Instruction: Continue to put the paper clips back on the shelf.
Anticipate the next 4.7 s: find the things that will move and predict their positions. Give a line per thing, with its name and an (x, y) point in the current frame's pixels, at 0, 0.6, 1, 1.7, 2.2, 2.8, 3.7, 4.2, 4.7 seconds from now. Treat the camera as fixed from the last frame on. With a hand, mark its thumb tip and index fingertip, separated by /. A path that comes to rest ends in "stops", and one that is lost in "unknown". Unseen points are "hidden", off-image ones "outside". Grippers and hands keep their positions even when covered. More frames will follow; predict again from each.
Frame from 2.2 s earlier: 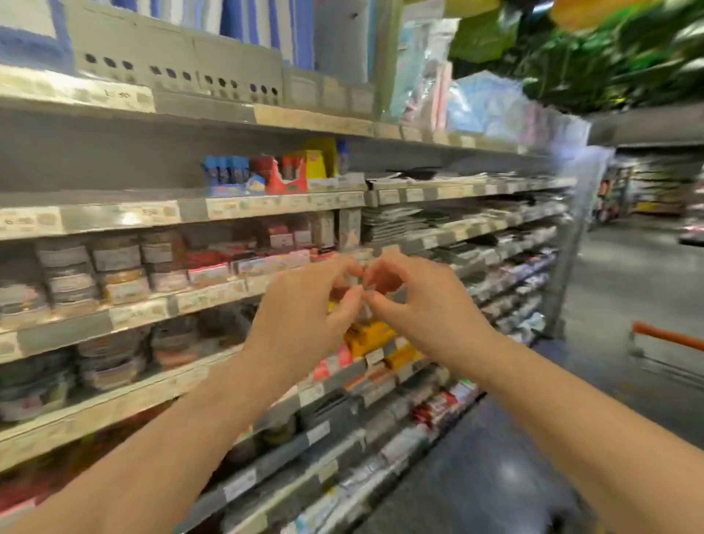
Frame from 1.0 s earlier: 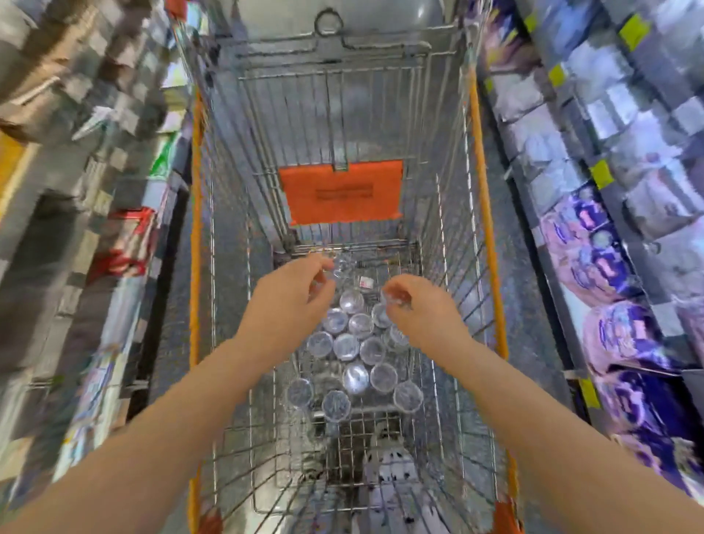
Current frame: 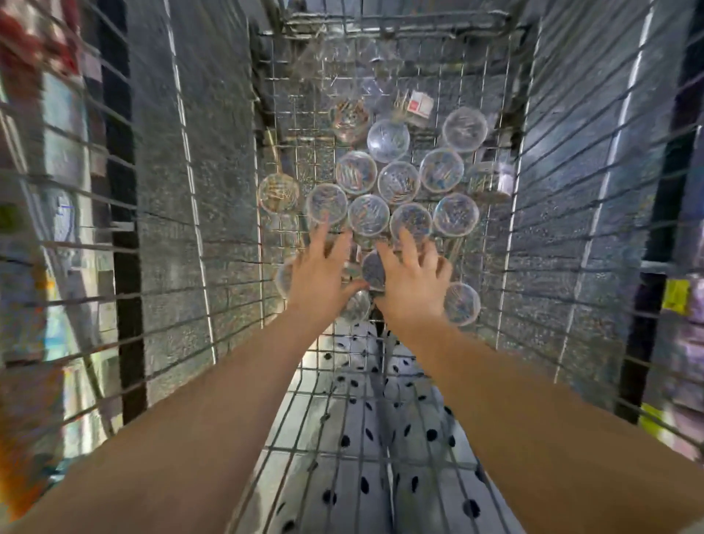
clear round tub of paper clips: (380, 269) (384, 217) (477, 83) hidden hidden hidden hidden hidden hidden
clear round tub of paper clips: hidden (336, 206) (354, 80) hidden hidden hidden hidden hidden hidden
left hand: (364, 279)/(347, 229) (358, 189)/(327, 192) outside unknown
right hand: (383, 292)/(382, 238) (373, 247)/(395, 189) (408, 140)/(490, 9) unknown

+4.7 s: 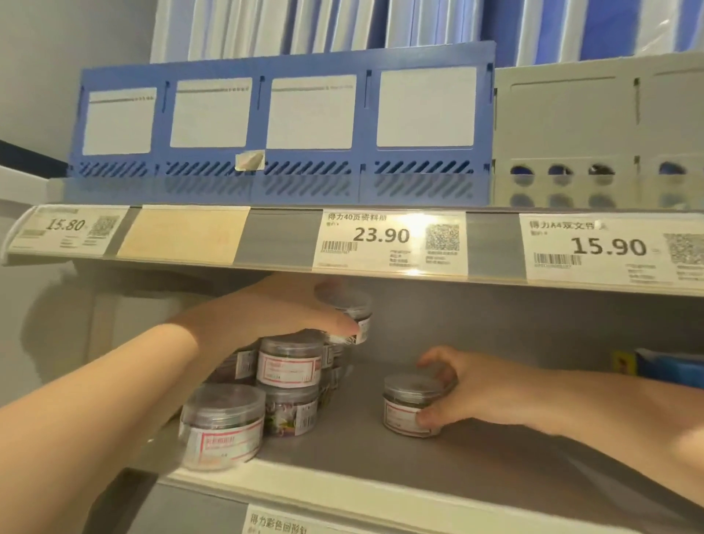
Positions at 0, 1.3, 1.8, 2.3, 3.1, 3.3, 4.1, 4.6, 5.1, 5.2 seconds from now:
clear round tub of paper clips: (412, 404) (361, 379) stops
clear round tub of paper clips: (344, 317) (343, 324) (346, 325) (357, 330) (365, 347) stops
left hand: (363, 329)/(357, 291) (358, 327)/(355, 295) (367, 334)/(362, 299) (360, 319)/(357, 289) (351, 304)/(357, 290) (350, 304)/(357, 290) (349, 305)/(356, 291) (346, 306)/(355, 290) (352, 314)/(360, 305) (351, 313)/(361, 304)
right hand: (408, 421)/(405, 363) (361, 385)/(369, 344) (344, 373)/(350, 307) (343, 344)/(357, 308) (348, 363)/(364, 323) (349, 363)/(368, 318) (349, 365)/(371, 324) (351, 366)/(370, 330) (350, 363)/(380, 310) (355, 363)/(382, 304)

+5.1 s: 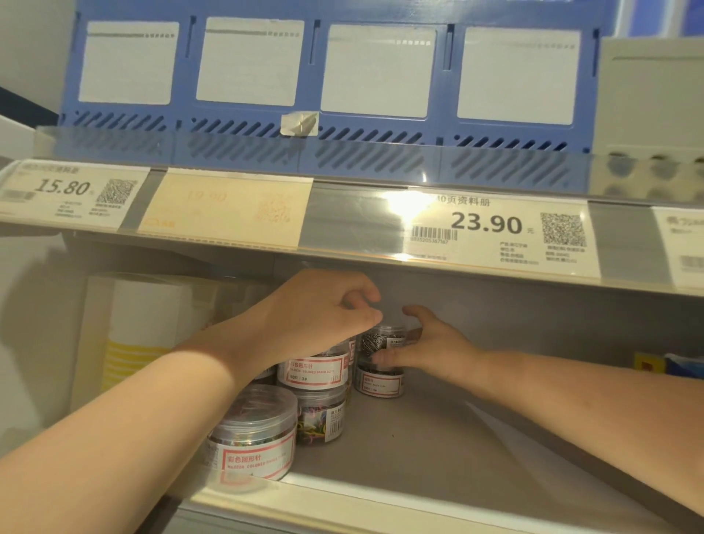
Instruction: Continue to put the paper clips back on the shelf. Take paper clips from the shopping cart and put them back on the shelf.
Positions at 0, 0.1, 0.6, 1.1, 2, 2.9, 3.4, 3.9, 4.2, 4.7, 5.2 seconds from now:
left hand: (386, 308)/(393, 298) (387, 308)/(394, 298) (460, 351)/(478, 350) unknown
right hand: (370, 359)/(396, 303) (376, 359)/(399, 297) (500, 420)/(497, 393) unknown

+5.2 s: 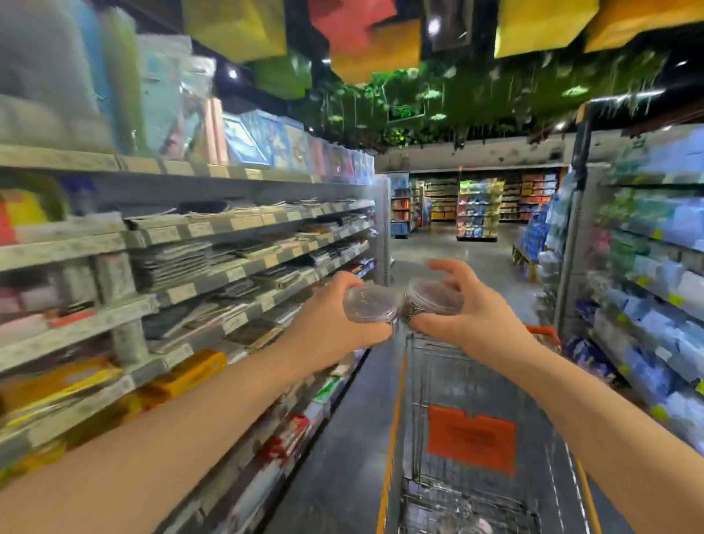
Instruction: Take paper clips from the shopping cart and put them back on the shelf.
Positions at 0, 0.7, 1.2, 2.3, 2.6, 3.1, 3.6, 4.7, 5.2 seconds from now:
clear round tub of paper clips: (432, 303) outside outside outside outside outside outside stops
clear round tub of paper clips: (372, 307) outside outside outside outside outside outside outside outside
left hand: (391, 323)/(370, 279) outside outside outside outside outside outside outside outside
right hand: (410, 314)/(422, 256) outside outside outside outside outside outside outside outside

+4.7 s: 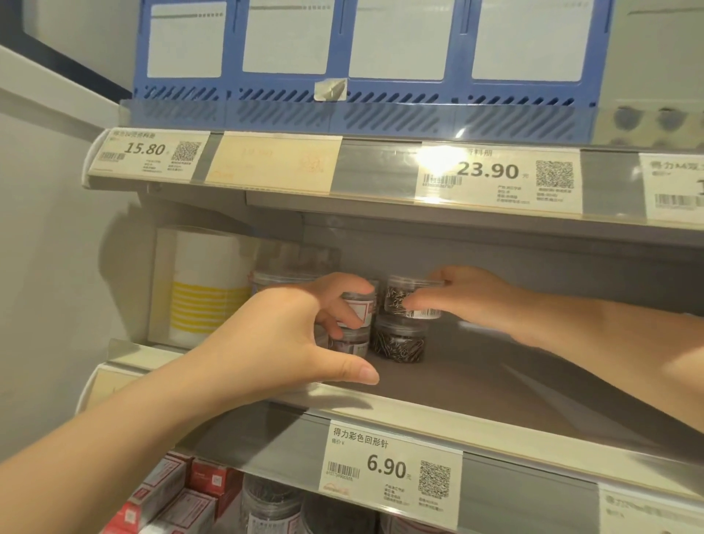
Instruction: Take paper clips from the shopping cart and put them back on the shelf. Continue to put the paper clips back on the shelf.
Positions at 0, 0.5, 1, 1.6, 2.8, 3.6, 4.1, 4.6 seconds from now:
left hand: (387, 392)/(386, 299) (382, 376)/(382, 309) (381, 370)/(383, 312) (374, 331)/(383, 307) unknown
right hand: (399, 299)/(413, 292) (389, 320)/(406, 282) (388, 320)/(408, 276) (393, 327)/(420, 267) unknown

